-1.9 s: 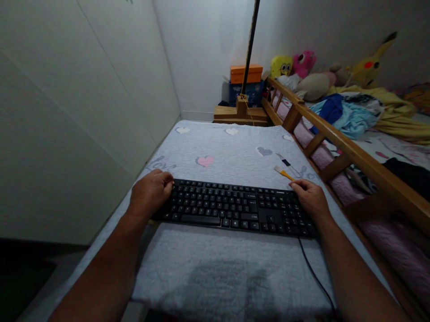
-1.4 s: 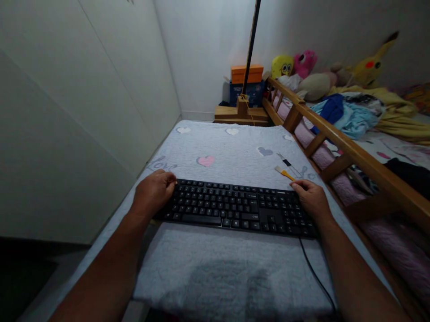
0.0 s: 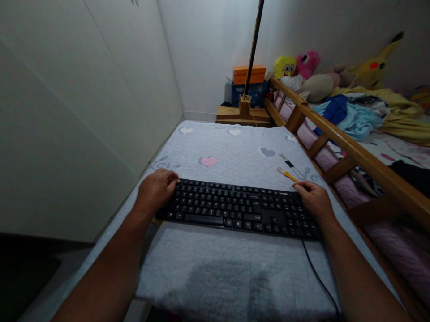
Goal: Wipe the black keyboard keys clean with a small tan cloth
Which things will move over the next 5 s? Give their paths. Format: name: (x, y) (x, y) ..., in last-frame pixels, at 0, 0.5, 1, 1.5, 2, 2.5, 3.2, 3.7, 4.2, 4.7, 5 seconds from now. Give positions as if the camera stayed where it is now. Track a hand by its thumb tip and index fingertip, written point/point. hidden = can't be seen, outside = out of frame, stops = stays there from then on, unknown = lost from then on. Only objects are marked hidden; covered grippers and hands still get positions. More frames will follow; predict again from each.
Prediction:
small tan cloth: (178, 181) (175, 179) (176, 178) (207, 184) (200, 183) (191, 181) (202, 183) (193, 181) (186, 181) (188, 180) (203, 184)
left hand: (175, 180)/(177, 182) (173, 178)/(174, 179) (175, 175)/(177, 177) (206, 183)/(206, 187) (197, 182)/(197, 185) (191, 179)/(191, 182) (200, 183)/(201, 186) (191, 180)/(192, 183) (184, 180)/(185, 183) (186, 177)/(187, 180) (200, 185)/(201, 188)

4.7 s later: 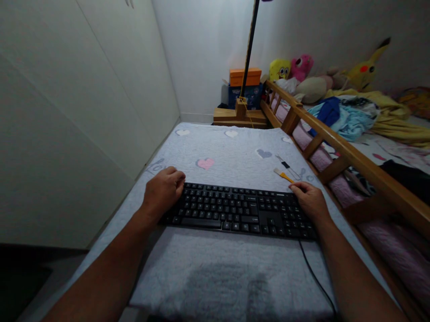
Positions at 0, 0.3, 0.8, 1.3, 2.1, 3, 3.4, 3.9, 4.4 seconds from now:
small tan cloth: (184, 183) (200, 187) (188, 185) (191, 183) (190, 185) (197, 187) (187, 186) (204, 197) (197, 194)
left hand: (183, 180)/(184, 183) (197, 188)/(198, 190) (185, 186)/(186, 188) (189, 182)/(190, 185) (187, 184)/(188, 187) (194, 186)/(195, 189) (185, 184)/(186, 186) (202, 197)/(205, 200) (194, 196)/(193, 199)

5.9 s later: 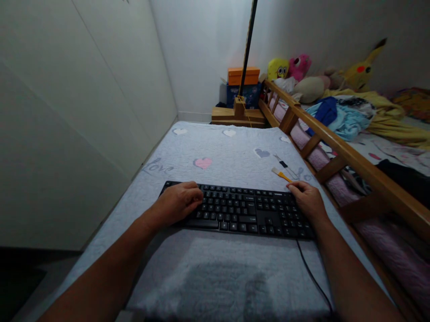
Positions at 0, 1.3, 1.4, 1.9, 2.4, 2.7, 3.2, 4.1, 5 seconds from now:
small tan cloth: (202, 199) (180, 198) (178, 196) (175, 186) (195, 197) (192, 196) (181, 191) (190, 190) (199, 193)
left hand: (198, 201)/(198, 204) (174, 199)/(179, 201) (172, 198)/(177, 200) (172, 188)/(174, 189) (192, 197)/(193, 200) (189, 197)/(191, 200) (178, 192)/(180, 193) (186, 191)/(187, 195) (198, 192)/(198, 196)

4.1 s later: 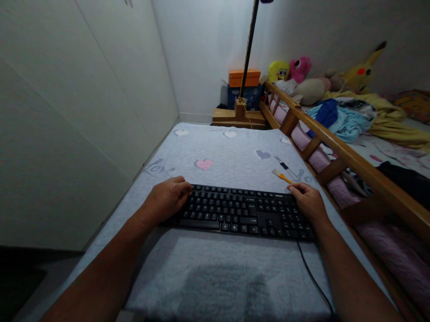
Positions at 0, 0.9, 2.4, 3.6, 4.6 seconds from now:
small tan cloth: (191, 191) (200, 194) (196, 192) (201, 187) (185, 185)
left hand: (187, 192)/(188, 196) (199, 193)/(199, 197) (193, 192)/(194, 195) (199, 187)/(201, 189) (184, 184)/(184, 188)

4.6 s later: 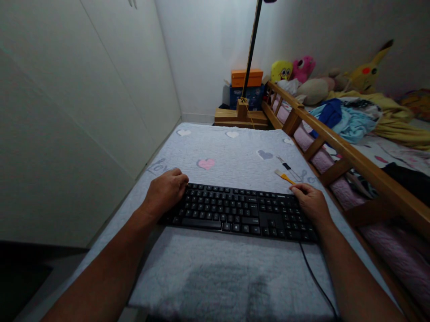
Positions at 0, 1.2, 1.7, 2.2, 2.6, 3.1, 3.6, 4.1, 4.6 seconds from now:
small tan cloth: (187, 184) (195, 186) (191, 185) (186, 185) (182, 184) (208, 195) (203, 194) (195, 191) (194, 187)
left hand: (186, 183)/(186, 188) (193, 185)/(193, 189) (188, 185)/(190, 189) (183, 184)/(183, 188) (180, 181)/(181, 183) (205, 194)/(207, 198) (199, 194)/(200, 198) (191, 193)/(191, 196) (190, 188)/(192, 190)

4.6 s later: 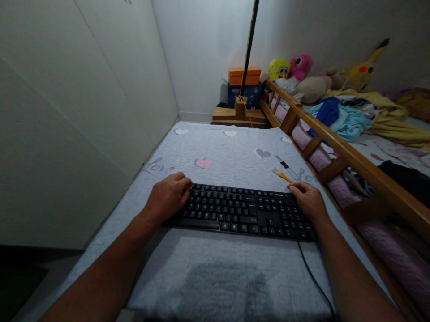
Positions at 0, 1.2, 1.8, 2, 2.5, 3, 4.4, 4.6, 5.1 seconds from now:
small tan cloth: (191, 187) (199, 189) (201, 188) (213, 197) (207, 191) (200, 189) (183, 187) (179, 187) (175, 186)
left hand: (188, 188)/(189, 190) (197, 191)/(197, 196) (198, 189)/(201, 190) (210, 196)/(212, 198) (203, 192)/(206, 194) (197, 190)/(199, 193) (181, 187)/(181, 189) (177, 187)/(176, 188) (172, 186)/(172, 188)

